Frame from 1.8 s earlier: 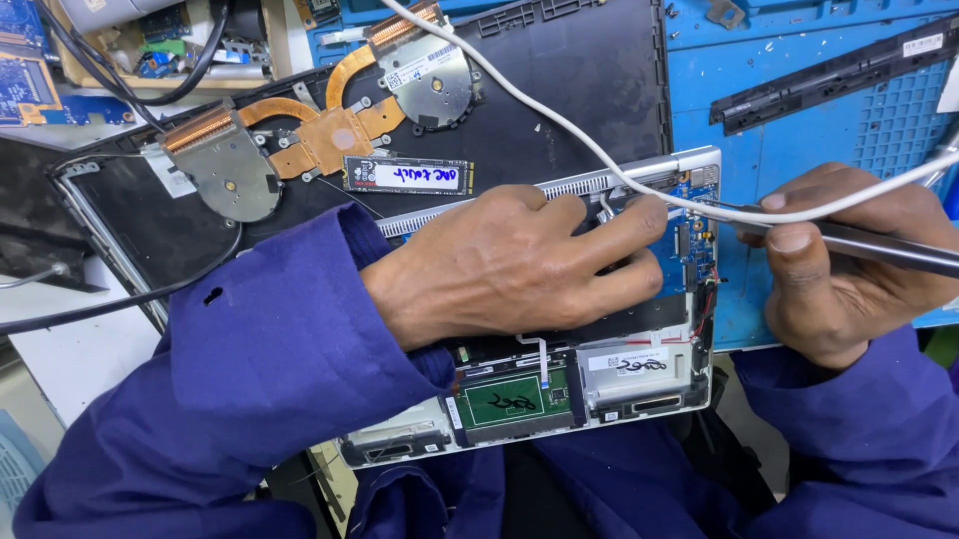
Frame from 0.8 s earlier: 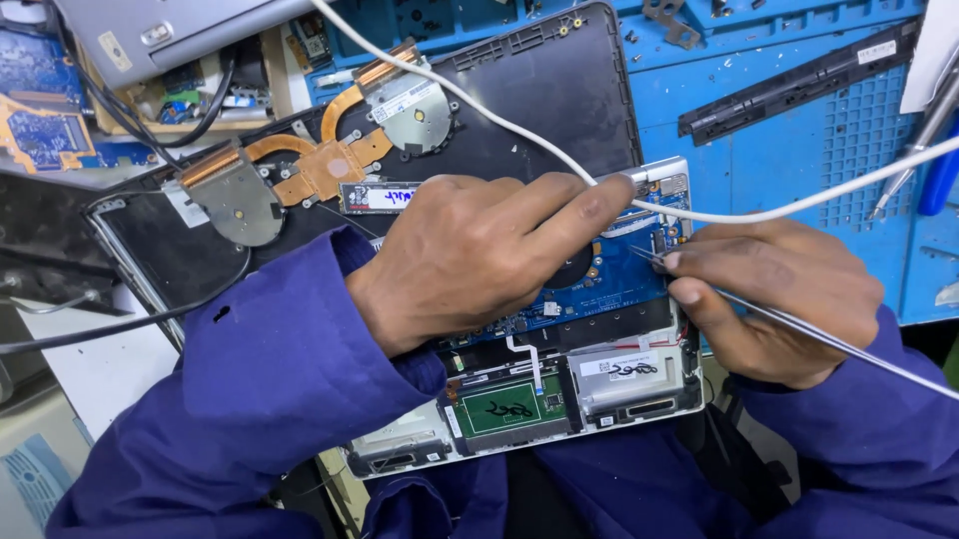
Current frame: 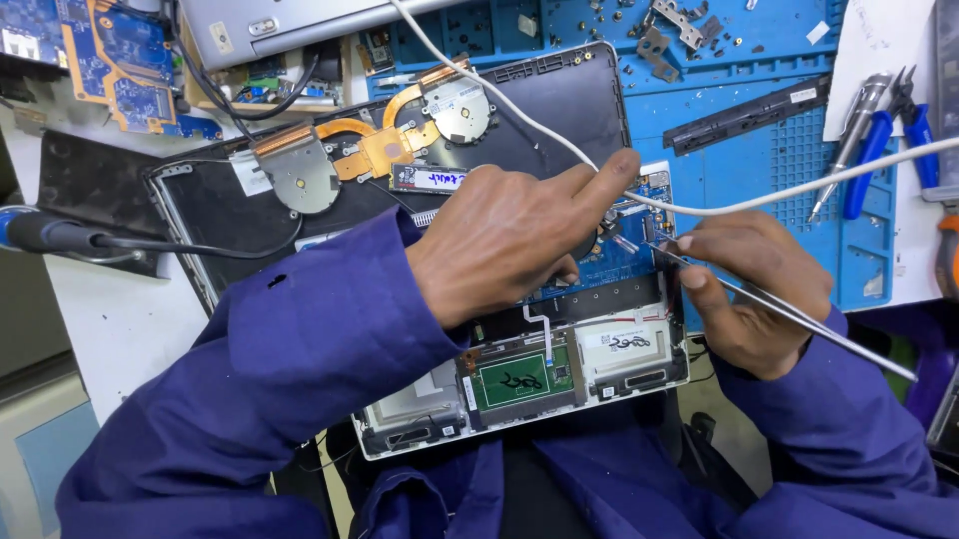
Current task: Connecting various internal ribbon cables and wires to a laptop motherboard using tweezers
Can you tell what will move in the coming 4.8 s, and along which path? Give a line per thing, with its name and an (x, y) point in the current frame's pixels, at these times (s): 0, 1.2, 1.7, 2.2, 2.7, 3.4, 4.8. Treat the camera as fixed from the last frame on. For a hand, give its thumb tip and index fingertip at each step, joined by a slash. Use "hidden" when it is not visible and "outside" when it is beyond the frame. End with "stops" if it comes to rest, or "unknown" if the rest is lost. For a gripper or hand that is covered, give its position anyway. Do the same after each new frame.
metal tweezers: (787, 311) (676, 219) (682, 274) (701, 255) (695, 266) (661, 250) (706, 228)
foil-wrapped cable with connector: (622, 217) (612, 196) (599, 224) (610, 212) (615, 220) (604, 206) (635, 208)
left hand: (569, 268)/(628, 152) (571, 280)/(570, 216) (582, 273)/(589, 195) (581, 213)/(541, 231) (602, 243)/(618, 187) (571, 196)/(585, 177) (589, 200)/(573, 214)
right hand: (690, 273)/(686, 246) (629, 191)/(627, 187) (621, 239)/(618, 231) (669, 210)/(663, 219) (640, 214)/(638, 224) (629, 217)/(616, 198) (657, 197)/(656, 195)

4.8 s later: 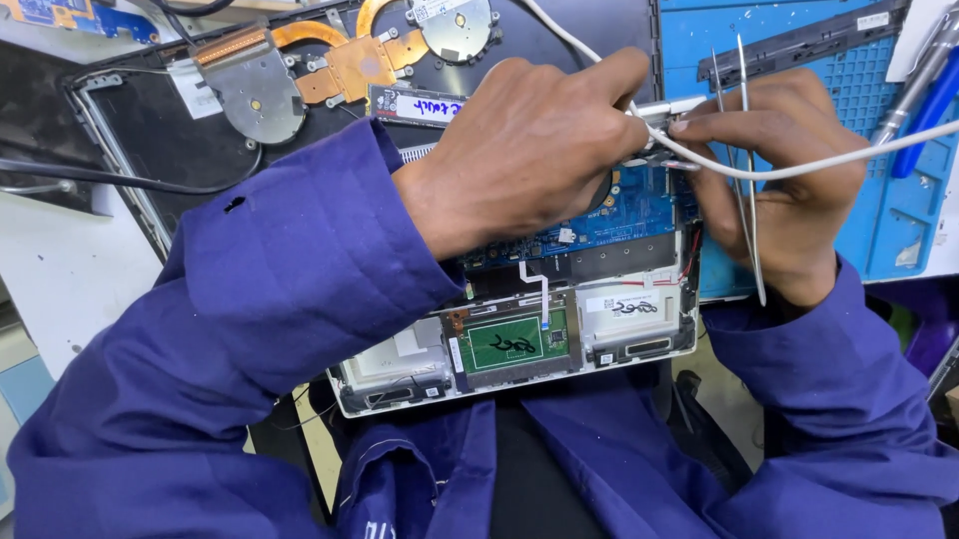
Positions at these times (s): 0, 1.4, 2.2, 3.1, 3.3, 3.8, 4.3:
metal tweezers: (742, 177) (701, 240) (702, 248) (768, 308) (695, 530) (742, 317) (713, 361)
foil-wrapped cable with connector: (656, 150) (676, 139) (677, 135) (648, 142) stops
left hand: (605, 136)/(584, 152) (609, 148)/(572, 176) (624, 170)/(601, 167) (383, 422)/(472, 344) (518, 468)/(576, 397) (532, 436)/(559, 416) outside/(536, 538)
right hand: (686, 136)/(686, 133) (678, 194)/(682, 220) (666, 194)/(684, 213) (740, 269)/(720, 263) (634, 495)/(616, 459) (703, 280)/(717, 219) (681, 368)/(674, 349)

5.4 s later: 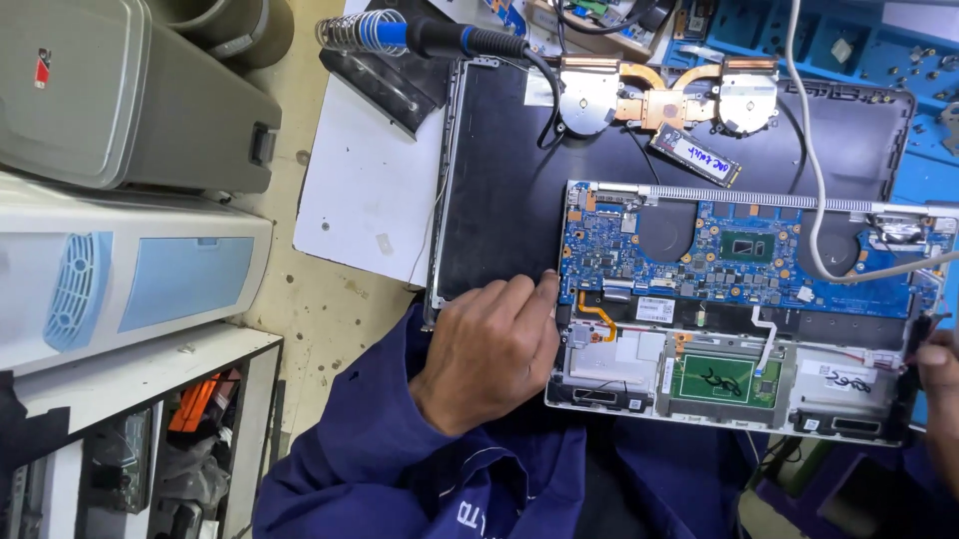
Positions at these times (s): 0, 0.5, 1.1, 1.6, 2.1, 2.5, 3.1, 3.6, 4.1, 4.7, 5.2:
metal tweezers: (914, 367) (835, 446) (755, 319) (733, 331) (810, 421) (676, 331) (657, 308) (654, 314) (648, 319) (648, 325) (638, 326)
blue laptop motherboard: (742, 256) (742, 256) (742, 256) (742, 256) (742, 256) (742, 256) (726, 227) (723, 229) (726, 235) stops
left hand: (548, 310)/(554, 273) (592, 321)/(567, 257) (586, 310)/(560, 235) (588, 307)/(562, 233) (585, 310)/(556, 233) (583, 313)/(555, 235) (571, 307)/(555, 232) (571, 302)/(551, 229) (571, 299)/(550, 228) (574, 300)/(552, 227) (569, 293)/(562, 226)
right hand: (931, 346)/(913, 351) (803, 477)/(797, 406) (753, 308)/(705, 293) (716, 345)/(681, 305) (816, 442)/(750, 395) (665, 309)/(650, 263) (682, 280)/(629, 240) (685, 277)/(635, 238) (669, 286)/(632, 248) (660, 273)/(633, 251) (644, 261)/(632, 249)

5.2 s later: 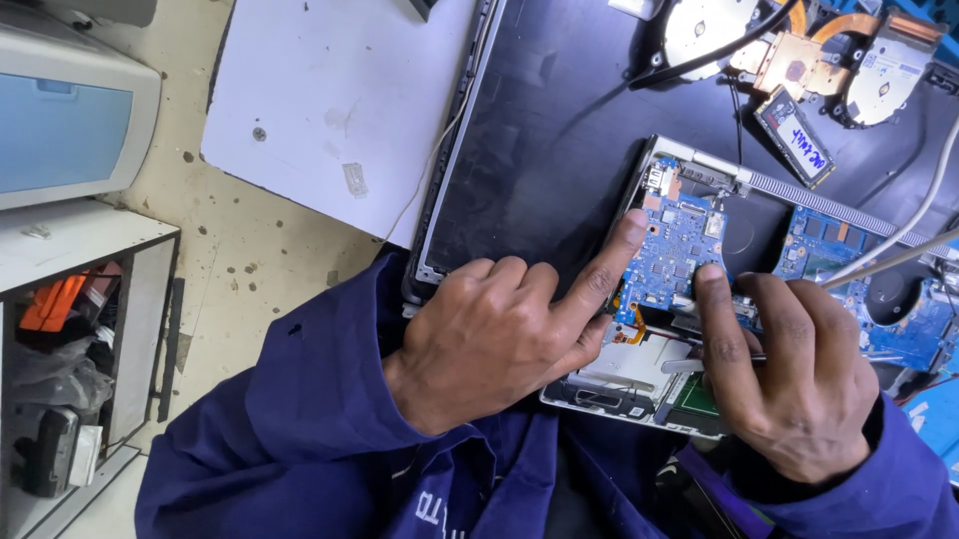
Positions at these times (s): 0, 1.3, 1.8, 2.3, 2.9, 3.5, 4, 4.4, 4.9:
metal tweezers: (692, 365) (700, 362) (616, 327) (623, 314) (679, 317) (677, 308) (853, 449) (757, 356) (736, 340)
blue laptop motherboard: (802, 266) (802, 253) (798, 266) (800, 262) (760, 201) (735, 198) (796, 259) (807, 267) (814, 269)
left hand: (612, 307)/(642, 230) (612, 309)/(635, 224) (605, 312)/(594, 220) (609, 303)/(596, 218) (575, 278)/(589, 240) (603, 285)/(580, 307) (619, 300)/(594, 296) (637, 319)/(627, 285) (638, 327)/(632, 294)
right hand: (712, 282)/(709, 269) (678, 329)/(686, 263) (621, 289)/(625, 246) (625, 274)/(622, 242) (666, 286)/(671, 261) (664, 284)/(665, 253) (908, 462)/(894, 467) (804, 395)/(796, 359) (770, 367)/(753, 331)

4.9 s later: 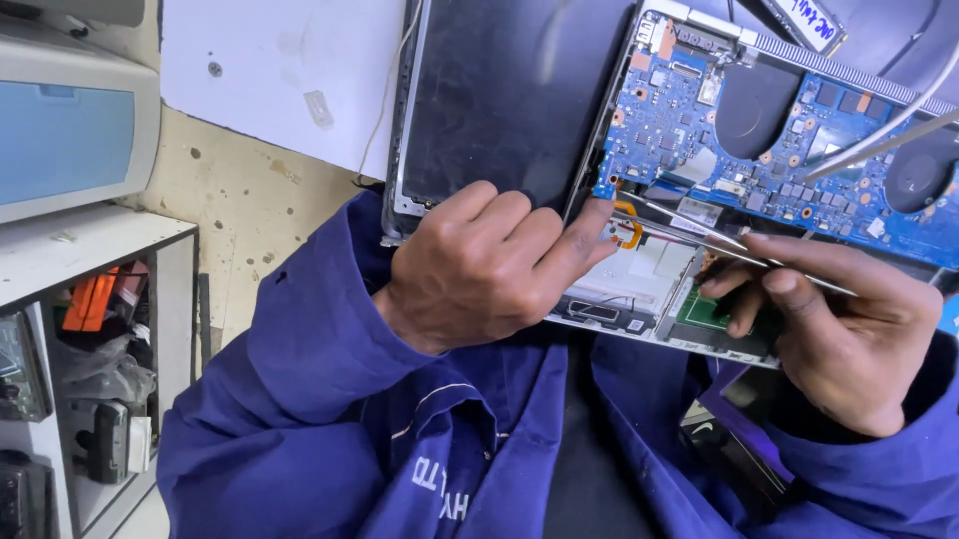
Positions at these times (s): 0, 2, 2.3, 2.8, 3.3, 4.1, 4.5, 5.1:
metal tweezers: (734, 250) (839, 402) (886, 458) (775, 361) (667, 266) (670, 274) (716, 279) (806, 287)
blue laptop motherboard: (817, 157) (821, 173) (826, 176) (826, 176) (805, 140) (803, 117) (806, 98) (861, 24)
left hand: (616, 238)/(606, 201) (589, 214)/(602, 181) (590, 167)/(667, 83) (622, 56)/(675, 14) (612, 41)/(668, 4) (617, 150)/(658, 18) (636, 100)/(667, 7) (631, 98)/outside
right hand: (771, 273)/(753, 238) (931, 415)/(869, 355) (858, 439)/(801, 409) (734, 296)/(699, 237) (669, 238)/(630, 179) (655, 241)/(644, 192) (652, 247)/(633, 191) (779, 277)/(743, 224)

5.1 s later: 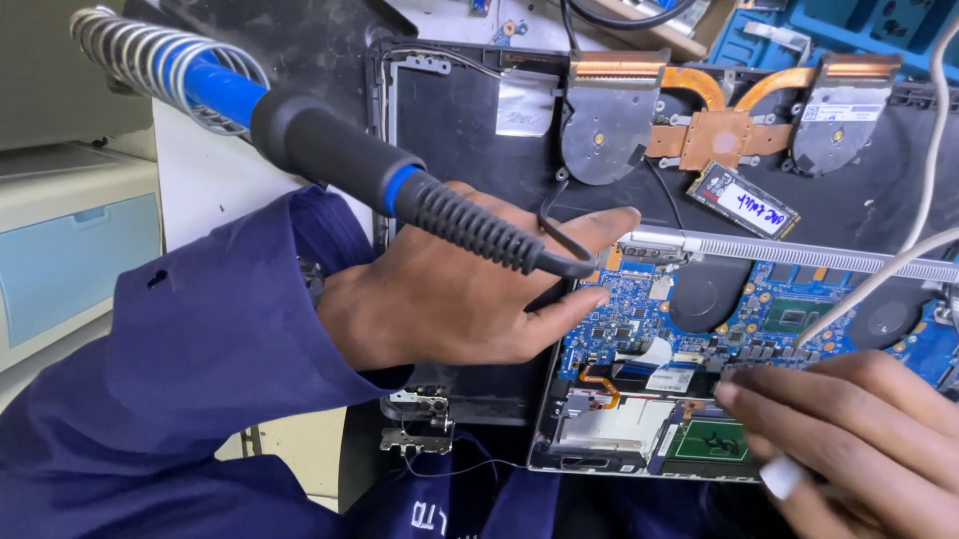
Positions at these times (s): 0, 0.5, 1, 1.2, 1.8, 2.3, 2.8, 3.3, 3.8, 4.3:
metal tweezers: (787, 473) (761, 348) (747, 338) (727, 294) (714, 279) (728, 270) (716, 277) (730, 265) (731, 271) (754, 251)
left hand: (602, 291)/(630, 210) (597, 341)/(643, 248) (591, 339)/(635, 245) (593, 336)/(635, 243) (599, 344)/(632, 242) (573, 389)/(644, 239) (581, 379)/(643, 241) (579, 376)/(640, 237) stops
right hand: (761, 456)/(724, 396) (851, 435)/(822, 403) (806, 428)/(788, 374) (780, 371)/(761, 311) (773, 317)/(744, 290) (818, 312)/(759, 272) (751, 292)/(746, 278) (811, 306)/(764, 261) (767, 290)/(761, 266) (806, 286)/(787, 250)

